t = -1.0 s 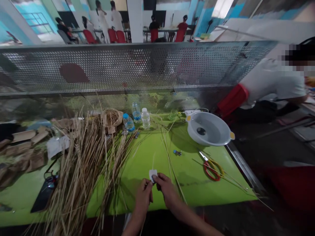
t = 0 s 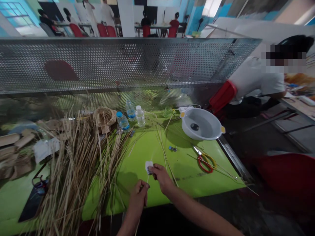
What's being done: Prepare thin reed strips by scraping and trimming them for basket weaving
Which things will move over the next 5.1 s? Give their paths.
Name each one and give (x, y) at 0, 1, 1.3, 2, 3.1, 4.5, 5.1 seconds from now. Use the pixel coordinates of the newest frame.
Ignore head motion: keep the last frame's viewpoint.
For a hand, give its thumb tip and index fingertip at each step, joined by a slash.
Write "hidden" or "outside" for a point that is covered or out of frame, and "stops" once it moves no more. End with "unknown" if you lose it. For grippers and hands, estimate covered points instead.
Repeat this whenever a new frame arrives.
small white scraping pad: (149, 167) (151, 159) (153, 157) (152, 159) (174, 140) (139, 177) (135, 182)
thin reed strip: (149, 175) (148, 168) (149, 168) (147, 171) (138, 174) (138, 172) (133, 172)
left hand: (150, 183)/(148, 190) (146, 178)/(146, 184) (147, 180)/(146, 186) (147, 176)/(148, 178) (135, 185)/(134, 191) (127, 143)/(128, 144) (131, 147)/(132, 150)
right hand: (150, 164)/(151, 167) (147, 163)/(148, 167) (150, 161)/(150, 164) (151, 160)/(151, 162) (170, 140)/(171, 143) (139, 177)/(139, 180) (135, 182)/(136, 184)

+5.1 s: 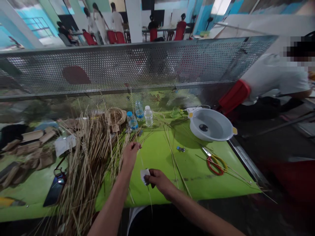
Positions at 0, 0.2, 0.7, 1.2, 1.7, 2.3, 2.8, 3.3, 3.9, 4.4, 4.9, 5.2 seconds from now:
small white scraping pad: (145, 176) (148, 169) (149, 171) (152, 172) (158, 182) (152, 175) (163, 166) (155, 163) (168, 159) (168, 162) (168, 165) (166, 162)
thin reed strip: (143, 167) (147, 163) (147, 163) (144, 148) (140, 147) (145, 155) (139, 156) (154, 169) (168, 156) (168, 158) (169, 159) (167, 157)
small woven basket: (116, 117) (116, 117) (116, 117) (116, 117) (116, 117) (116, 117) (116, 117) (116, 117) (116, 117) (114, 116) (109, 113) (106, 110)
left hand: (141, 143)/(142, 147) (146, 149)/(147, 152) (145, 149)/(147, 151) (148, 151)/(149, 153) (144, 149)/(144, 153) (149, 155)/(148, 160) (142, 158)/(143, 162) (154, 173)/(154, 179) (129, 139)/(129, 136) (122, 123)/(120, 121) unknown
right hand: (145, 177)/(146, 179) (148, 170)/(148, 173) (149, 173)/(149, 175) (151, 173)/(151, 176) (157, 183)/(158, 185) (152, 176)/(152, 178) (163, 167)/(162, 172) (155, 163)/(155, 165) (167, 159)/(166, 162) unknown

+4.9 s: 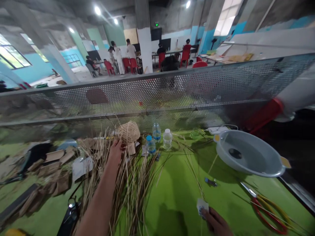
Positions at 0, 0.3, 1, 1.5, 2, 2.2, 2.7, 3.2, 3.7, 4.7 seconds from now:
small white scraping pad: (202, 208) (199, 204) (201, 202) (202, 201) (202, 203) (203, 205) (204, 205) (206, 204) (207, 204) (205, 202)
small woven basket: (130, 137) (128, 135) (163, 188) (167, 188) (169, 187) (175, 188) (174, 190) (173, 191) (171, 190) (167, 187)
right hand: (204, 208)/(202, 209) (200, 205)/(199, 206) (201, 202)/(200, 206) (201, 202)/(202, 207) (202, 204)/(204, 210) (202, 205)/(204, 210) (203, 205)/(203, 209) (206, 205)/(206, 209) (206, 204)/(205, 209) (205, 203)/(204, 208)

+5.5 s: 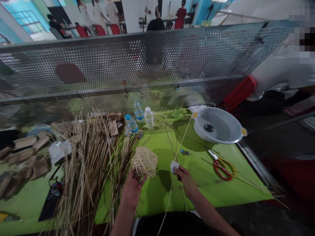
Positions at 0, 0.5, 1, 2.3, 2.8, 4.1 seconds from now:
small white scraping pad: (175, 167) (175, 167) (174, 167) (175, 171) (173, 171) (172, 174)
thin reed strip: (174, 165) (174, 166) (174, 166) (174, 169) (173, 170) (172, 172)
left hand: (133, 170)/(136, 166) (136, 169)/(138, 166) (142, 174)/(141, 170) (143, 187)/(146, 177) (138, 185)/(144, 179) (133, 162)/(133, 161)
right hand: (174, 168)/(173, 171) (174, 168)/(175, 173) (174, 169)/(174, 173) (174, 172)/(175, 176) (172, 173)/(173, 178) (172, 174)/(173, 177)

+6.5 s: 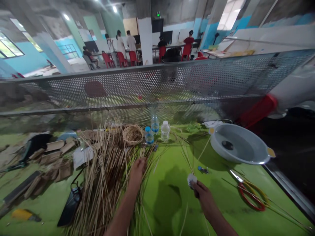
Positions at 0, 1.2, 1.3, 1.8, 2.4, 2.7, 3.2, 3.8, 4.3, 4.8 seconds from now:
small white scraping pad: (192, 180) (185, 180) (184, 183) (188, 171) (185, 174) (186, 174) (188, 171) (181, 180) (182, 182) (179, 185)
thin reed strip: (191, 178) (185, 183) (184, 185) (186, 187) (181, 188) (184, 191) (185, 188) (180, 193) (180, 195) (179, 198)
right hand: (191, 181)/(191, 186) (185, 182)/(184, 185) (183, 188)/(183, 190) (185, 175)/(186, 177) (183, 178)/(184, 181) (183, 178)/(183, 180) (184, 176)/(185, 178) (180, 184)/(180, 185) (182, 181)/(183, 183) (179, 184)/(180, 185)

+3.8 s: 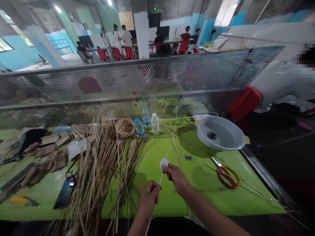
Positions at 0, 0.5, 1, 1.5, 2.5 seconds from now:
left hand: (161, 185)/(159, 190) (160, 187)/(157, 193) (158, 189)/(156, 194) (158, 191)/(156, 198) (158, 189)/(155, 194)

